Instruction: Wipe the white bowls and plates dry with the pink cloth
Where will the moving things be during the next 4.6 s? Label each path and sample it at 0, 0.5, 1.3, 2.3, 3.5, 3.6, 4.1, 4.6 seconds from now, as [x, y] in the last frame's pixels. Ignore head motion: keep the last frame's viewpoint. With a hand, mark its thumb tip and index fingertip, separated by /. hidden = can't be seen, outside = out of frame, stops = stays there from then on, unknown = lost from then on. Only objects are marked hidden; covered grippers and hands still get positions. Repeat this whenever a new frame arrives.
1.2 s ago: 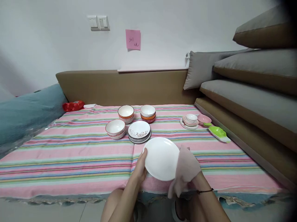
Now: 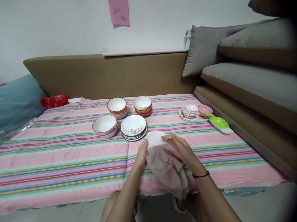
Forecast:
plain white plate: [158, 147] [158, 146] [159, 151] [157, 158] [158, 147] [160, 148] [160, 149] [163, 151]
pink cloth: [168, 168] [169, 167] [169, 158] [170, 159] [165, 145] [165, 147] [165, 149] [168, 152]
left hand: [147, 137]/[151, 136] [156, 151]/[154, 138] [150, 138]/[154, 137] [149, 137]/[156, 142] [143, 134]/[149, 134] [145, 134]/[151, 135] [145, 136]/[150, 137] [147, 139]/[153, 140]
right hand: [174, 135]/[166, 140] [173, 146]/[170, 146] [157, 152]/[153, 140] [164, 140]/[166, 144] [149, 151]/[145, 141] [151, 149]/[148, 137] [152, 154]/[149, 142] [157, 151]/[156, 140]

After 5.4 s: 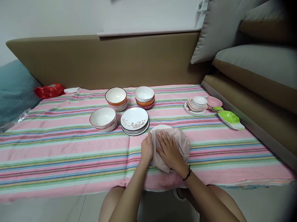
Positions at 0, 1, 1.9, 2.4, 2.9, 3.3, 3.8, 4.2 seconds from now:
pink cloth: [171, 147] [168, 147] [170, 147] [170, 147] [169, 147] [172, 150] [166, 153] [166, 153]
left hand: [149, 132]/[155, 138] [142, 148]/[147, 150] [149, 151]/[153, 154] [138, 151]/[150, 142] [138, 150]/[148, 146] [130, 142]/[134, 139] [122, 136]/[122, 133] [120, 134]/[118, 133]
right hand: [157, 148]/[156, 135] [159, 143]/[160, 131] [157, 143]/[156, 133] [155, 145]/[149, 140] [153, 147]/[153, 134] [157, 150]/[157, 137] [150, 126]/[149, 123] [147, 120]/[148, 122]

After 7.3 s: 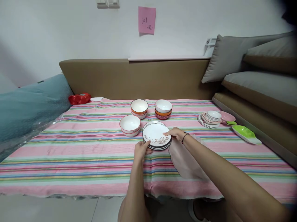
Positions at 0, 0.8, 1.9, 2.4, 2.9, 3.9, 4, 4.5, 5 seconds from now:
dark-rimmed plate with small flowers: [156, 134] [136, 163] [189, 134] [188, 124] [187, 124] [185, 122] [185, 122] [186, 122] [188, 110]
stacked plates with large brown flowers: [157, 142] [136, 168] [188, 138] [187, 130] [186, 128] [183, 126] [182, 126] [182, 124] [182, 124]
left hand: [151, 140]/[147, 144] [125, 170]/[119, 174] [177, 137]/[176, 133] [169, 131]/[166, 129] [168, 131]/[169, 131] [169, 132]/[168, 131] [169, 132]/[168, 131] [168, 131]/[164, 129] [169, 132]/[164, 130]
right hand: [162, 135]/[166, 131] [144, 162]/[148, 159] [197, 134]/[197, 126] [194, 127]/[193, 122] unknown

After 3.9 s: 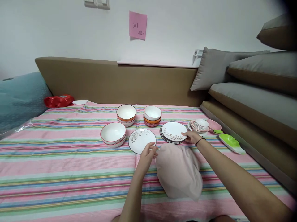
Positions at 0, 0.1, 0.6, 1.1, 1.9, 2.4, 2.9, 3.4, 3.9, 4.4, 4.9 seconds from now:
plain white plate: hidden hidden hidden hidden hidden hidden [175, 165] [175, 165] [180, 164] [172, 170] [169, 172]
pink cloth: [179, 171] [179, 171] [179, 171] [179, 171] [179, 171] [175, 170] [176, 167] [178, 167] [186, 171] [179, 170] [181, 170]
dark-rimmed plate with small flowers: [174, 131] [174, 131] [175, 131] [178, 119] [168, 116] [171, 115] stops
left hand: [156, 145]/[156, 143] [156, 145]/[155, 143] [156, 144]/[152, 140] [156, 146]/[152, 142] [154, 151]/[154, 151] [156, 153]/[156, 155] [161, 170]/[159, 163] [160, 156]/[158, 153] [166, 152]/[168, 151] [159, 150]/[160, 155] [162, 150]/[162, 159]
right hand: [182, 131]/[182, 132] [182, 130]/[181, 132] [182, 128]/[182, 127] [183, 123]/[183, 119] [174, 114]/[175, 115] [197, 165]/[192, 162] [173, 163]/[167, 156] [169, 163]/[174, 150] [187, 154]/[187, 155] [181, 154]/[181, 154] [180, 152]/[183, 161]

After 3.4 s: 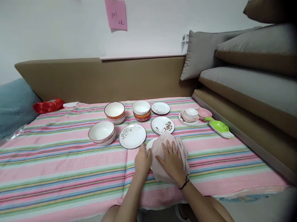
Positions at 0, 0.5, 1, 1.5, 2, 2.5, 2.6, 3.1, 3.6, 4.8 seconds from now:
plain white plate: [163, 157] [166, 156] [158, 161] [155, 165] [159, 175] [152, 150] [152, 148] [159, 145] [156, 156] [155, 148]
pink cloth: [170, 157] [177, 161] [170, 161] [173, 161] [170, 161] [169, 155] [167, 156] [170, 153] [172, 157] [169, 154]
left hand: [148, 150]/[147, 147] [152, 146]/[154, 145] [145, 144]/[147, 149] [148, 144]/[149, 152] [153, 148]/[153, 159] [134, 141]/[139, 144] [133, 142]/[138, 143] [139, 140]/[146, 140] [137, 138]/[145, 140] [143, 147]/[140, 139]
right hand: [158, 155]/[163, 143] [174, 145]/[174, 146] [167, 146]/[168, 146] [166, 144]/[169, 152] [160, 148]/[164, 155] [166, 141]/[165, 145] [166, 142]/[164, 146] [172, 138]/[170, 139] [167, 140]/[165, 142] [168, 140]/[165, 140]

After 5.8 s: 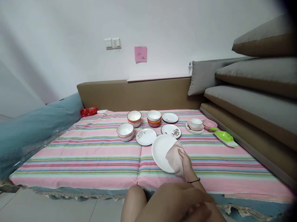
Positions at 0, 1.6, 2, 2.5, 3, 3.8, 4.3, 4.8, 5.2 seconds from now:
plain white plate: [167, 154] [159, 137] [160, 148] [158, 139] [159, 140] [160, 140] [161, 134] [163, 144] [159, 150]
pink cloth: [176, 158] hidden [169, 148] [170, 146] [170, 146] [169, 143] [170, 142] [174, 146] [169, 149]
left hand: [196, 198]/[199, 204] [148, 131]/[149, 134] [156, 135]/[156, 139] [147, 133]/[148, 136] [152, 133]/[152, 136] [150, 133]/[153, 135] [149, 133]/[155, 131] [156, 134]/[157, 138] [156, 135]/[152, 143]

